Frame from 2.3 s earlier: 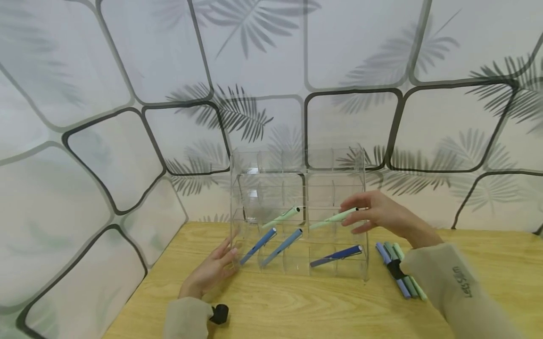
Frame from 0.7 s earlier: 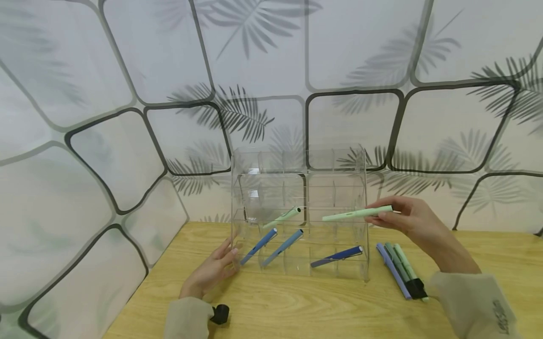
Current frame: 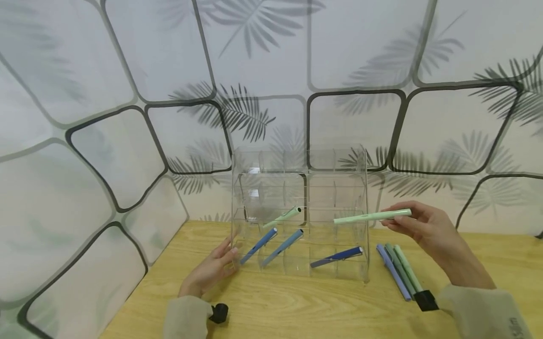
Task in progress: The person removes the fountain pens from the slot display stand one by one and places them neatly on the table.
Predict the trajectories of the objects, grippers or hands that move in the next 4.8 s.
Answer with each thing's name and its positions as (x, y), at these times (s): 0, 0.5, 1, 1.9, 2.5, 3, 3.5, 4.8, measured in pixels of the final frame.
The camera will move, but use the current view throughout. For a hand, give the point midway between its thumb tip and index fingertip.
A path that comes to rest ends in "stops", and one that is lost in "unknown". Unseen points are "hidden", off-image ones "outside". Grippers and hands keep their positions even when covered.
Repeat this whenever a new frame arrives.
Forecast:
pale green fountain pen: (372, 217) (394, 228) (419, 242) (427, 264) (426, 273) (428, 276) stops
right hand: (391, 213) (411, 212) (421, 214) (417, 238) (419, 249) unknown

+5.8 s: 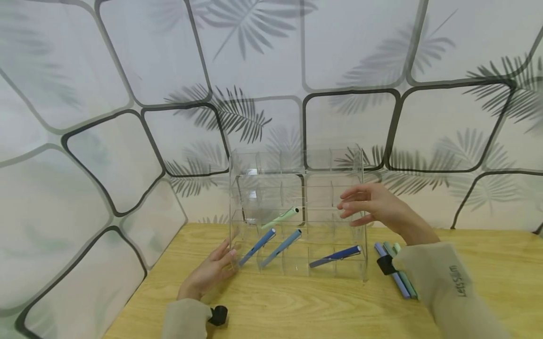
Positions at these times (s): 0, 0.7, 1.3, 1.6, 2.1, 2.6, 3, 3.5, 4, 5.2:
pale green fountain pen: (280, 218) (280, 218) (280, 218) (280, 218) (280, 218) (287, 215) (295, 212) (305, 209) (319, 207) (369, 215)
right hand: (340, 201) (311, 210) (294, 212) (290, 213) (288, 213) (298, 209) (307, 209) (320, 205) (336, 202) (386, 196)

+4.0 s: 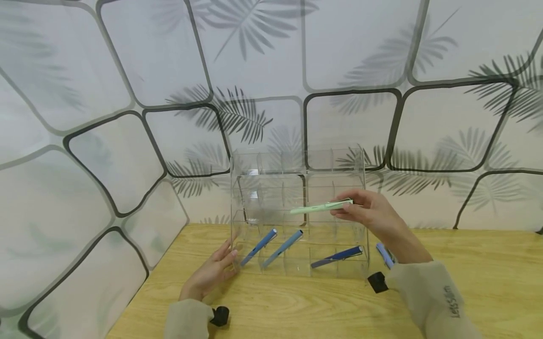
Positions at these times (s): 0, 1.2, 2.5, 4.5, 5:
pale green fountain pen: (321, 207) (371, 215) (427, 243) hidden (424, 269)
right hand: (337, 203) (388, 196) (417, 208) unknown

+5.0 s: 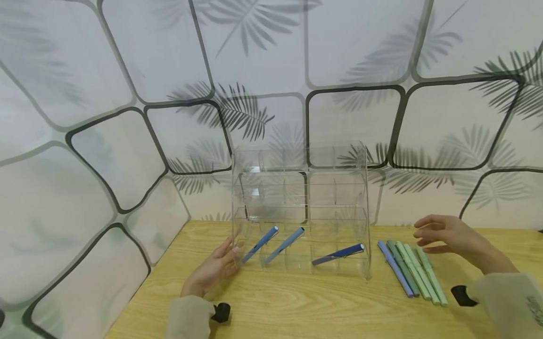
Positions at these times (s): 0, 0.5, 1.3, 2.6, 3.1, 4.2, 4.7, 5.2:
dark blue fountain pen: (339, 254) (339, 254) (339, 254) (338, 255) (343, 251) (380, 236) (402, 242) (422, 241)
right hand: (414, 231) (397, 228) (376, 237) (345, 250) (350, 243) (392, 220) (408, 215) (419, 211)

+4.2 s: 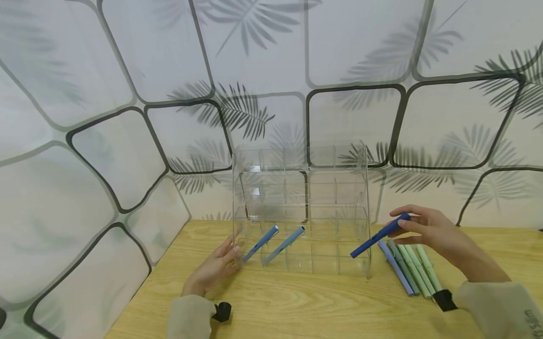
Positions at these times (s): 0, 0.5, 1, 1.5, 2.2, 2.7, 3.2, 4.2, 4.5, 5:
dark blue fountain pen: (380, 235) (403, 241) (422, 240) (435, 243) (444, 262) (442, 265) (437, 271) stops
right hand: (393, 219) (409, 214) (419, 210) (429, 214) (436, 233) unknown

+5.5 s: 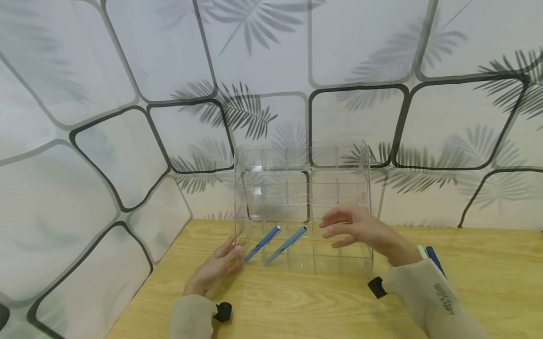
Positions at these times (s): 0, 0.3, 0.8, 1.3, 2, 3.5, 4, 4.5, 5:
light blue fountain pen: (287, 244) (287, 244) (287, 244) (285, 252) (288, 249) (336, 232) (352, 233) (375, 230) (397, 242)
right hand: (323, 225) (316, 228) (308, 231) (298, 241) (295, 241) (348, 223) (365, 220) (387, 211) (398, 214)

